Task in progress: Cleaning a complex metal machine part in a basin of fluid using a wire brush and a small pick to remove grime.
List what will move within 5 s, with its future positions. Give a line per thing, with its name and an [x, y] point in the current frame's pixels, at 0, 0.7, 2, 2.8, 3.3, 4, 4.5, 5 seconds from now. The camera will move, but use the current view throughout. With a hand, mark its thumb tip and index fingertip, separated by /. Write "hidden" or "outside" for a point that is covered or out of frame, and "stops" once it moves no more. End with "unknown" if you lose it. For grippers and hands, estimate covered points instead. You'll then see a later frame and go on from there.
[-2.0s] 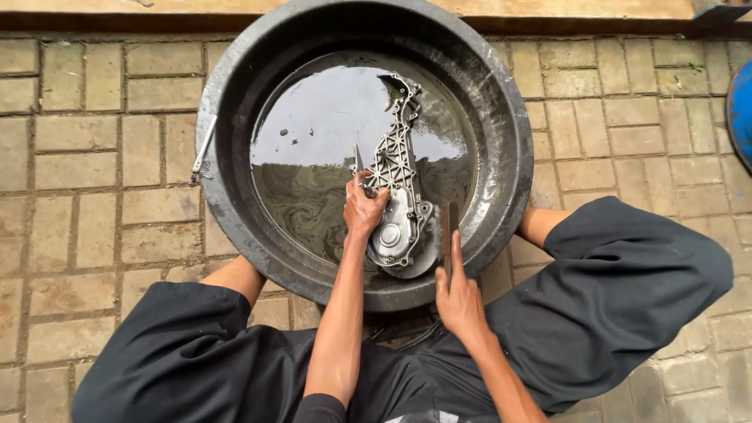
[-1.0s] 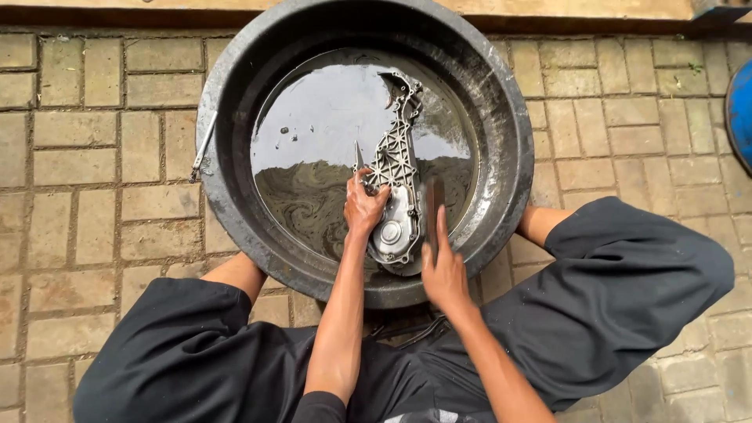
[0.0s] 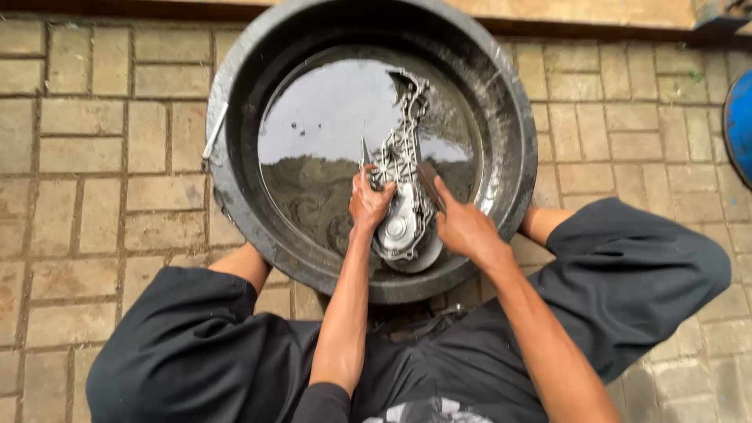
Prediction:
wooden-handled wire brush: [437, 194] [432, 193] [436, 192] [437, 184] [441, 199] [435, 194] [449, 220] [467, 208]
left hand: [392, 185]/[375, 167] [392, 184]/[376, 168] [397, 189]/[382, 172] [397, 184]/[382, 167] [398, 185]/[383, 169] [396, 186]/[381, 169] [393, 189]/[379, 172] [376, 190]/[373, 177]
right hand: [440, 217]/[434, 181] [433, 216]/[440, 183] [428, 217]/[443, 182] [433, 211]/[448, 175] [441, 231]/[453, 193] [435, 223]/[449, 187] [455, 236]/[454, 210] [477, 227]/[477, 206]

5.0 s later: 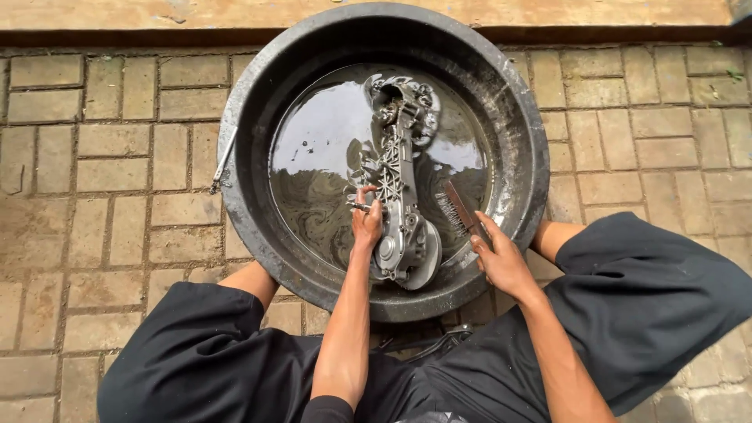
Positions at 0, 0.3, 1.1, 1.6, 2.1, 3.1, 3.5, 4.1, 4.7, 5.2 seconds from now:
wooden-handled wire brush: [468, 220] [465, 203] [441, 217] [431, 226] [425, 231] [408, 220] [409, 209] [439, 202] [434, 205] [441, 210]
right hand: [477, 239]/[479, 217] [461, 215]/[471, 208] [456, 244]/[450, 209] [449, 252]/[437, 220] [438, 250]/[422, 221] [425, 254]/[397, 213] [422, 239]/[400, 199] [441, 216]/[431, 187] [440, 227]/[426, 200] [457, 233]/[443, 201]

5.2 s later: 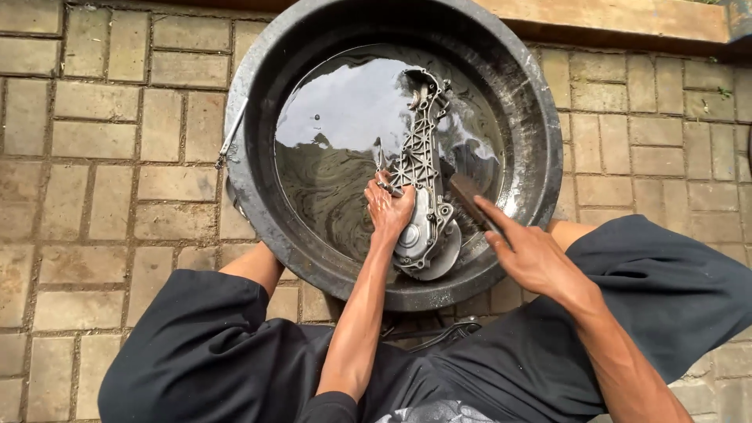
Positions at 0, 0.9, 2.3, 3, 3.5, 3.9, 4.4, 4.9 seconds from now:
wooden-handled wire brush: [476, 209] [462, 211] [462, 213] [457, 203] [520, 204] [477, 232] [475, 234] [458, 220]
left hand: [406, 189]/[389, 176] [418, 187]/[392, 175] stops
right hand: [494, 235]/[477, 199] [471, 237]/[461, 200] [464, 247]/[456, 200] [456, 226]/[453, 184] [517, 221]/[523, 187] [490, 256]/[484, 221] [489, 260]/[477, 222] [465, 249]/[457, 210]

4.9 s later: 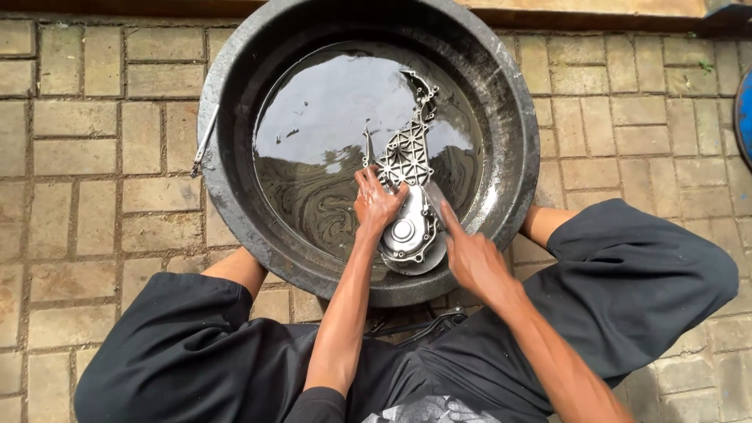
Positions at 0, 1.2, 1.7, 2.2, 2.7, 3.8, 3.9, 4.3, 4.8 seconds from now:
wooden-handled wire brush: [443, 211] [462, 207] [468, 248] [490, 201] [451, 192] [441, 205] [440, 210] [452, 213] [467, 205]
right hand: [451, 240]/[441, 202] [463, 226]/[465, 187] [483, 257]/[482, 272] [495, 211]/[488, 180] [454, 207]/[451, 175] [457, 227]/[444, 192] [458, 229]/[442, 197] [464, 226]/[450, 201] [483, 225]/[468, 193]

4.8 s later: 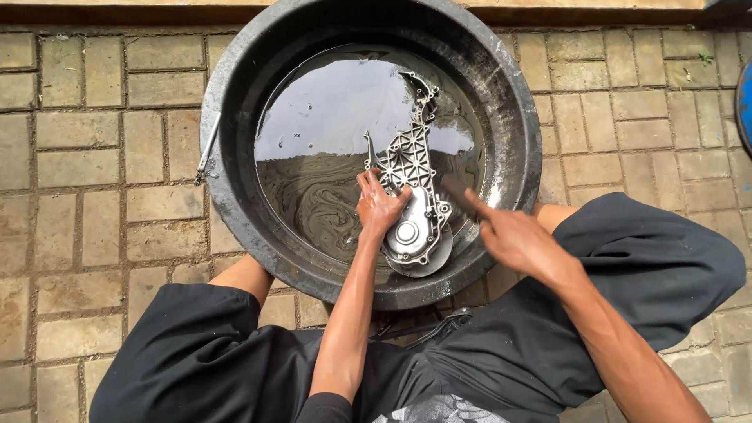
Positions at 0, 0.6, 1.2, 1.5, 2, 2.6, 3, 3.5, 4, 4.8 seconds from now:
wooden-handled wire brush: [470, 206] [468, 227] [444, 196] [447, 209] [442, 192] [446, 216] [447, 214] [468, 245] [493, 234] [459, 200]
right hand: [486, 226]/[470, 194] [477, 249]/[469, 226] [447, 223]/[446, 187] [452, 239]/[449, 201] [441, 216]/[441, 177] [449, 241]/[444, 199] [451, 242]/[448, 200] [475, 274]/[467, 232] [501, 257]/[495, 218] [483, 199]/[481, 186]

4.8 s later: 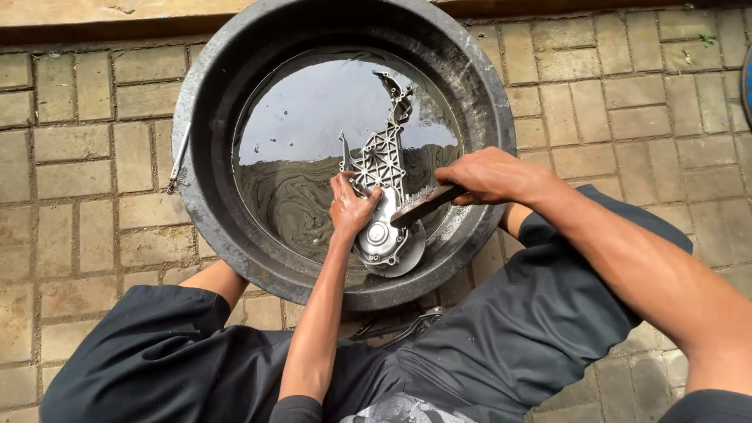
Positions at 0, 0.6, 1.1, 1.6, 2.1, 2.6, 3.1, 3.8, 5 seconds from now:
wooden-handled wire brush: [431, 202] [426, 195] [426, 188] [428, 180] [429, 186] [415, 194] [433, 166] [422, 205] [412, 219]
left hand: [378, 189]/[353, 175] [379, 191]/[354, 176] [379, 191]/[353, 177] [379, 191]/[353, 177] [379, 191]/[353, 176] [382, 192]/[355, 177] [383, 192]/[358, 183] [386, 189]/[363, 187] [386, 189]/[365, 187]
right hand: [455, 202]/[453, 189] [453, 158]/[457, 161] [456, 159]/[454, 161] [445, 193]/[452, 177] [431, 172]/[457, 170] [415, 182]/[444, 175] [447, 162]/[476, 167] [438, 234]/[425, 197] [426, 260]/[412, 208]

